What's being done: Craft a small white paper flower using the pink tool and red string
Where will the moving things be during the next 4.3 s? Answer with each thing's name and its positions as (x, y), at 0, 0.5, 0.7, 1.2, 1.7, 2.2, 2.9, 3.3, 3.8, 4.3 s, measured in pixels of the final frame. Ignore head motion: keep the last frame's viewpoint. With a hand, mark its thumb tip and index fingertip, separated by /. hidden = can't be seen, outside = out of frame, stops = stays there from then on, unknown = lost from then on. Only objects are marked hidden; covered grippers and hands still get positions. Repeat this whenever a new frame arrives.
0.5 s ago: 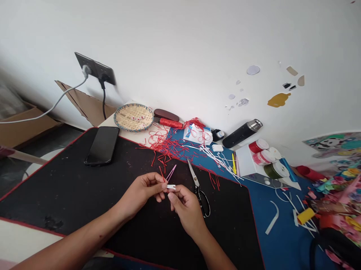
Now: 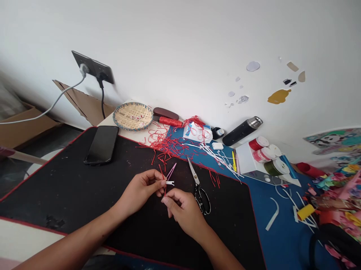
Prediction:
small folded white paper bundle: (169, 183) (168, 188) (172, 190) (173, 190) (172, 184) (169, 180) (172, 188) (173, 188) (171, 184) (171, 184)
left hand: (170, 181)/(165, 184) (173, 188)/(167, 189) (174, 188)/(167, 191) (174, 189)/(167, 190) (170, 183)/(166, 185) (165, 180)/(164, 183) (169, 186)/(167, 188) (172, 187)/(166, 188) (166, 183)/(166, 186) (167, 183)/(167, 187)
right hand: (164, 198)/(164, 204) (168, 188)/(166, 196) (173, 182)/(171, 189) (173, 174)/(172, 179) (166, 187)/(163, 192) (163, 194)/(162, 199) (174, 183)/(173, 188) (170, 183)/(169, 189) (166, 188)/(164, 194) (169, 187)/(167, 195)

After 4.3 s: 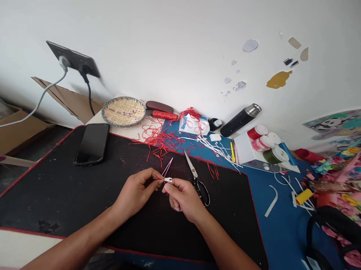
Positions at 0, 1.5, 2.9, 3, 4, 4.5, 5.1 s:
small folded white paper bundle: (168, 180) (166, 179) (167, 178) (167, 178) (164, 174) (167, 178) (164, 173)
left hand: (163, 179)/(163, 183) (163, 179)/(165, 179) (165, 178)/(166, 179) (165, 178)/(166, 179) (163, 174)/(163, 174) (166, 179)/(166, 180) (163, 173)/(163, 173)
right hand: (165, 183)/(164, 191) (164, 187)/(158, 194) (169, 174)/(168, 179) (169, 175)/(168, 177) (167, 176)/(165, 181) (167, 175)/(166, 181) (163, 180)/(161, 184)

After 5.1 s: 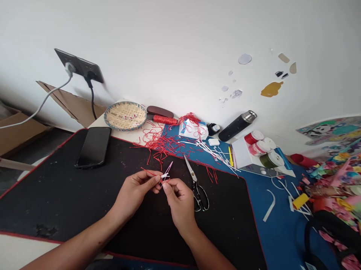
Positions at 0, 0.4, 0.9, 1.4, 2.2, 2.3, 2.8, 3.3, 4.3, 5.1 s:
small folded white paper bundle: (165, 176) (167, 181) (167, 187) (168, 189) (168, 189) (168, 190) (167, 187) (168, 189) (169, 187) hidden
left hand: (164, 176)/(163, 176) (164, 181)/(165, 182) (168, 188)/(167, 191) (168, 190)/(166, 193) (168, 187)/(167, 192) (168, 188)/(167, 192) (168, 185)/(166, 190) (169, 188)/(166, 192) (170, 185)/(168, 191) (165, 187)/(163, 197)
right hand: (164, 183)/(161, 187) (166, 187)/(161, 188) (169, 182)/(164, 186) (168, 181)/(164, 186) (167, 182)/(163, 187) (167, 182)/(163, 186) (166, 179)/(164, 184) (167, 180)/(165, 185) (169, 178)/(167, 181) (166, 182)/(163, 183)

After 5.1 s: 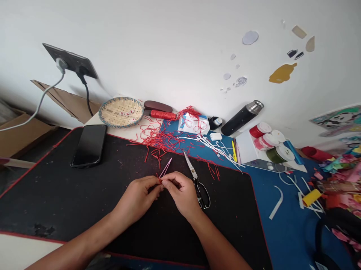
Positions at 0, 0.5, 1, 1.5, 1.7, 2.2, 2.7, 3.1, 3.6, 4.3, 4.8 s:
left hand: (162, 185)/(161, 196) (161, 185)/(161, 196) (163, 186)/(163, 194) (163, 187)/(166, 194) (166, 186)/(166, 191) (168, 185)/(169, 185) (167, 185)/(167, 187) (168, 185)/(166, 189) (165, 182)/(163, 184) (163, 182)/(163, 185) (163, 185)/(163, 188)

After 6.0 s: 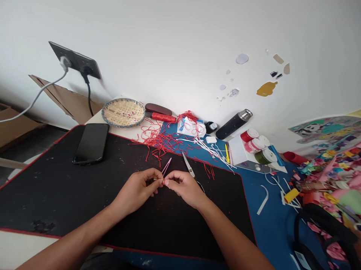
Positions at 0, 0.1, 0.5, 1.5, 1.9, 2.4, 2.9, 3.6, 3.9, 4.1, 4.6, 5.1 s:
left hand: (165, 180)/(164, 184) (165, 180)/(163, 184) (165, 181)/(164, 184) (166, 181)/(164, 184) (165, 177)/(161, 182) (164, 175)/(159, 179) (166, 173)/(159, 177) (160, 173)/(159, 175) (159, 174)/(159, 176) (160, 174)/(161, 176) (160, 175)/(161, 175) (165, 175)/(163, 178)
right hand: (163, 180)/(163, 185) (162, 182)/(162, 184) (165, 183)/(165, 183) (165, 177)/(164, 183) (166, 174)/(165, 179) (170, 182)/(170, 190) (166, 191)/(164, 196) (170, 173)/(158, 188) (164, 176)/(158, 187) (163, 176)/(158, 186) (162, 175)/(161, 185) (166, 175)/(163, 181)

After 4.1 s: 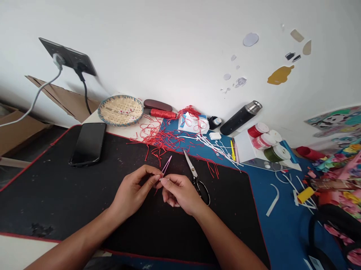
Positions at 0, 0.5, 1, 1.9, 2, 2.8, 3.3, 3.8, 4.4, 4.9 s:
short piece of red string: (157, 185) (160, 181) (164, 180) (166, 180) (167, 181) (164, 178) (162, 181) stops
left hand: (158, 175)/(160, 177) (159, 177)/(160, 176) (163, 177)/(162, 179) (169, 185)/(165, 179) (169, 185)/(164, 181) (167, 179)/(161, 178) (168, 179)/(169, 179) (167, 178)/(162, 183) (164, 178)/(161, 184) (164, 174)/(159, 182)
right hand: (161, 177)/(157, 188) (161, 177)/(160, 186) (165, 176)/(163, 182) (167, 174)/(166, 182) (167, 175)/(167, 183) (166, 178)/(164, 182) (163, 182)/(163, 186) stops

